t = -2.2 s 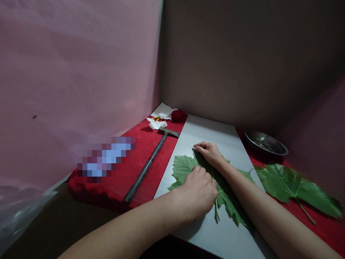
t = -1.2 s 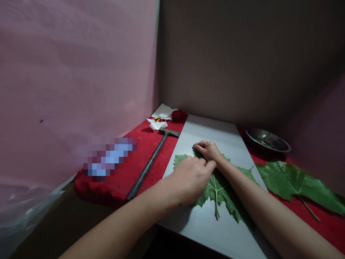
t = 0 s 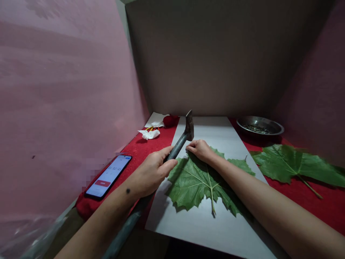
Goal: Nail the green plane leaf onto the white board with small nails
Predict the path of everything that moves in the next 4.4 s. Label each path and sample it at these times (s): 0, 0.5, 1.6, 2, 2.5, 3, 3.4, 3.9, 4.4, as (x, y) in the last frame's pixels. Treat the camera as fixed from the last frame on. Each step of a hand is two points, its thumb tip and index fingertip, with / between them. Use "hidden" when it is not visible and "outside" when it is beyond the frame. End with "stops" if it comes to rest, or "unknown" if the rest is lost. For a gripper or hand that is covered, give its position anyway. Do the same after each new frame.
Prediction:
left hand: (177, 161)/(184, 155) (175, 166)/(179, 166) (174, 158)/(179, 160) (175, 160)/(178, 163) (175, 161)/(181, 160) (176, 159)/(181, 153) (175, 156)/(177, 139) (177, 161)/(180, 145) (178, 161)/(180, 144)
right hand: (187, 148)/(185, 150) (187, 150)/(187, 153) (187, 149)/(186, 151) (189, 150)/(186, 150) (194, 150)/(189, 147) (189, 149)/(188, 150) stops

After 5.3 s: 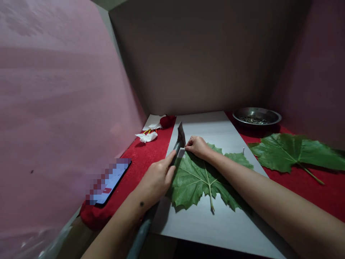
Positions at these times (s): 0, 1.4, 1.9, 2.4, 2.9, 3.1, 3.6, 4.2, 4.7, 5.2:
hammer with dark handle: (168, 164) (161, 157) (159, 158) (148, 162) (152, 164) stops
left hand: (174, 166)/(177, 150) (167, 160)/(166, 140) (162, 158)/(162, 142) (155, 157)/(154, 148) (200, 161)/(201, 151) (200, 166)/(199, 158) (199, 167)/(197, 162) (200, 167)/(199, 158) (200, 167)/(200, 159) (194, 156)/(198, 153)
right hand: (187, 148)/(185, 148) (186, 147)/(185, 148) (187, 148)/(186, 148) (191, 144)/(185, 141) (194, 143)/(186, 139) (195, 142)/(188, 137) (187, 146)/(182, 147) (201, 126)/(198, 122) (210, 157)/(204, 158) (212, 177)/(210, 179)

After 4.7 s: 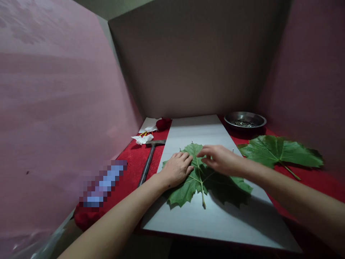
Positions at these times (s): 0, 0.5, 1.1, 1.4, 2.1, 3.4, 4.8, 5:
left hand: (193, 167)/(194, 160) (188, 157)/(192, 155) (192, 175)/(197, 175) (189, 172)/(197, 170) (191, 196)/(204, 182) (209, 173)/(201, 156) (208, 172)/(206, 158) (208, 173)/(207, 158)
right hand: (202, 158)/(197, 159) (204, 177)/(203, 178) (208, 177)/(201, 177) (208, 174)/(201, 174) (221, 167)/(211, 168) (224, 173)/(215, 176) (251, 109)/(246, 108) (246, 114)/(244, 114)

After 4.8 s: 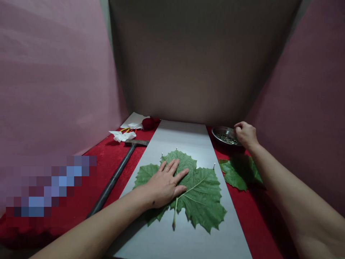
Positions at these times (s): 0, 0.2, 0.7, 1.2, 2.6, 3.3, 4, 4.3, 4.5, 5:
small metal nail: hidden (227, 135) (208, 169) (195, 159) stops
left hand: (186, 188)/(188, 171) (186, 188)/(188, 170) (187, 188)/(189, 171) (187, 190)/(189, 171) (188, 189)/(189, 170) (185, 184)/(189, 171) (184, 177)/(183, 170) stops
right hand: (237, 129)/(233, 127) (233, 134)/(231, 134) (208, 174)/(206, 168) (196, 157)/(193, 158) (197, 159)/(196, 159) stops

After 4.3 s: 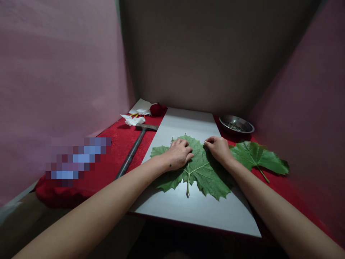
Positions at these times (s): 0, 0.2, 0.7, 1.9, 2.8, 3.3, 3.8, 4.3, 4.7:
hammer with dark handle: (134, 150) (134, 150) (134, 150) (132, 153) (120, 146) (159, 145) (170, 151) (176, 152) (188, 152)
left hand: (193, 156)/(192, 152) (193, 155)/(192, 152) (195, 154)/(194, 147) (143, 140)/(139, 136) (134, 135)/(135, 137) (176, 138)/(172, 139) (187, 144)/(184, 145) (190, 147)/(187, 148) (202, 151)/(198, 153)

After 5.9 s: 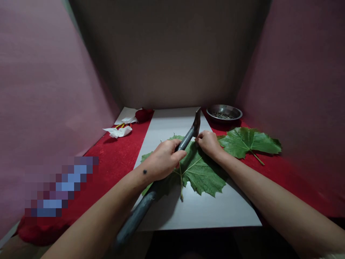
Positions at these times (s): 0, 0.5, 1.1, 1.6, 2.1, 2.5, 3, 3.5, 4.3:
right hand: (197, 138)/(195, 140) (197, 138)/(195, 140) (197, 138)/(196, 140) (197, 138)/(195, 140) (197, 139)/(195, 141) (199, 139)/(195, 140) (196, 147)/(194, 145) stops

